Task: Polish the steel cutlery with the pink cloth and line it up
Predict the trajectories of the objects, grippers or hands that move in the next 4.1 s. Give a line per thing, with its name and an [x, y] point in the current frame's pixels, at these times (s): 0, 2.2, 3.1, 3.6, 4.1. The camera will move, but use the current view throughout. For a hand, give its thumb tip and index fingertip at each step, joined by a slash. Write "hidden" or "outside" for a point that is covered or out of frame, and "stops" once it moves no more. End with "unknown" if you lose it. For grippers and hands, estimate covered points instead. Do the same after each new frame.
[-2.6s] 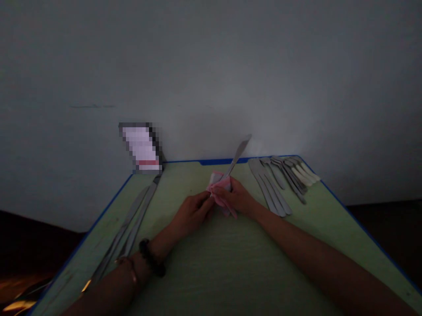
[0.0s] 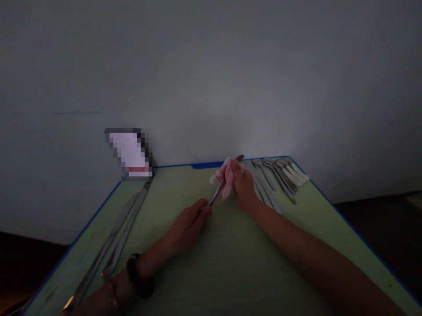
pink cloth: [226, 177] [220, 186] [216, 190] stops
left hand: [211, 209]/[209, 218] [209, 210]/[207, 209] [211, 210]/[209, 205] [216, 218]/[210, 225] [212, 212]/[208, 221]
right hand: [233, 162]/[223, 173] [228, 175]/[223, 179] [222, 175]/[218, 182] unknown

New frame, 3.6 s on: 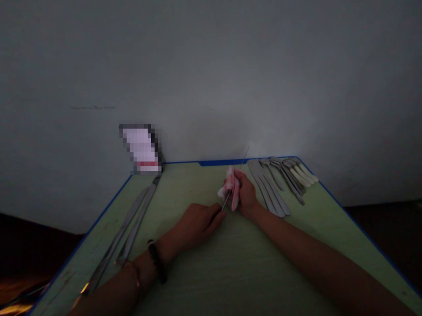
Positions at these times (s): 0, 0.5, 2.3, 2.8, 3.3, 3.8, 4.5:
pink cloth: [224, 188] [224, 190] hidden [224, 184] [240, 172] [231, 180] [218, 191]
steel table knife: [232, 185] [231, 176] [227, 186] [227, 184] [229, 187] [206, 166] [227, 181]
left hand: [224, 215]/[218, 222] [220, 209]/[216, 217] [220, 208]/[213, 222] [220, 207]/[214, 215] [218, 212]/[211, 222] [205, 193]/[199, 206] [218, 206]/[219, 205]

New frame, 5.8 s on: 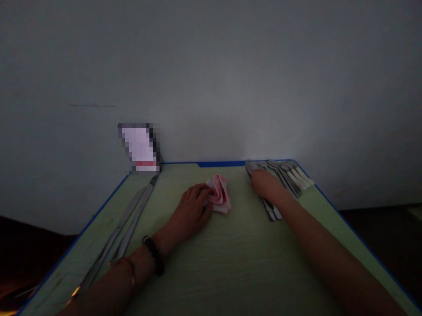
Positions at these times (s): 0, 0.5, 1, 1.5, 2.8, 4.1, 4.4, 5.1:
pink cloth: [220, 193] [220, 193] [220, 193] [220, 193] [209, 197] stops
steel table knife: [115, 233] [115, 233] [115, 233] [115, 233] [115, 233] hidden hidden [158, 222]
left hand: [210, 204]/[215, 196] [210, 204]/[216, 196] [211, 205]/[216, 197] [211, 205]/[216, 197] [192, 197]/[194, 186] unknown
right hand: [257, 180]/[254, 180] [254, 180]/[251, 177] [253, 181]/[251, 179] [253, 183]/[251, 180] [214, 188]/[220, 185] stops

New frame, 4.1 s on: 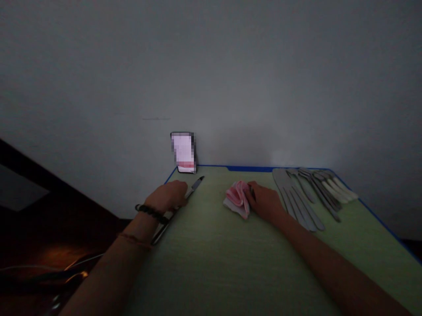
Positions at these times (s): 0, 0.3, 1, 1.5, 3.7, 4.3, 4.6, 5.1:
pink cloth: [238, 198] [238, 198] [237, 198] [239, 197] [249, 191] [251, 191] [252, 191] [246, 195]
steel table knife: hidden hidden [199, 213] [203, 209] [236, 190] [236, 192] [237, 193] [237, 200]
right hand: [245, 190]/[248, 188] [245, 189]/[248, 189] [245, 189]/[248, 188] [246, 189]/[245, 182] [256, 182]/[253, 185] [257, 183]/[254, 182] [265, 174]/[253, 183] [248, 186]/[251, 184]

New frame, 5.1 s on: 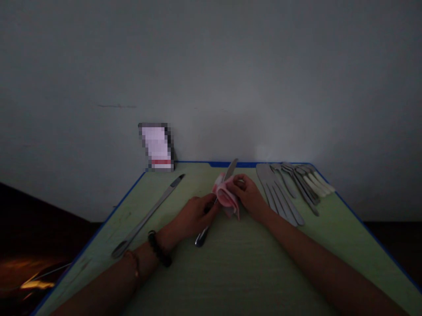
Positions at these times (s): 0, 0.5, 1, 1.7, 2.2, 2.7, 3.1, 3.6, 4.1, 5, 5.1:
pink cloth: [226, 195] [229, 190] [234, 186] [226, 197] [224, 198] [223, 199] [223, 199] [223, 200] [225, 192] [242, 182] [242, 182]
steel table knife: [216, 201] [223, 199] [225, 196] [224, 197] [221, 197] [220, 199] [220, 199] [219, 200] [223, 193] [241, 187] [241, 187]
left hand: [222, 205]/[222, 209] [223, 214]/[221, 214] [223, 212]/[219, 216] [225, 211]/[221, 212] [224, 202]/[216, 219] [221, 201]/[214, 221] [222, 202]/[218, 222] [221, 201]/[214, 221] [222, 206]/[218, 218] [227, 221]/[222, 219] [226, 220]/[222, 217]
right hand: [228, 185]/[233, 182] [233, 180]/[237, 177] [242, 175]/[239, 176] [227, 184]/[227, 186] [224, 188]/[226, 187] [222, 194]/[225, 187] [221, 196]/[225, 187] [221, 198]/[224, 187] [227, 188]/[227, 186] [249, 167]/[245, 174] [249, 167]/[245, 173]

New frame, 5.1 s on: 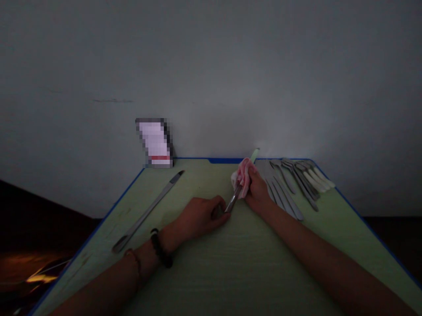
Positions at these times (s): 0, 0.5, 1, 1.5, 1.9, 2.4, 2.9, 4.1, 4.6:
pink cloth: [242, 178] [238, 179] [237, 180] [233, 183] [227, 187] stops
steel table knife: [241, 183] [239, 180] [241, 177] [240, 171] [236, 166] stops
left hand: [226, 216]/[221, 213] [224, 212]/[220, 213] [223, 200]/[223, 211] [221, 197]/[223, 207] [221, 196]/[222, 205] [222, 198]/[222, 207] [222, 198]/[223, 208] stops
right hand: [249, 164]/[245, 169] [244, 164]/[238, 175] [242, 168]/[234, 175] [234, 175]/[230, 178] [222, 188]/[224, 182] [221, 191]/[224, 182] [221, 191]/[223, 181] [221, 193]/[223, 180] [220, 194]/[222, 178]

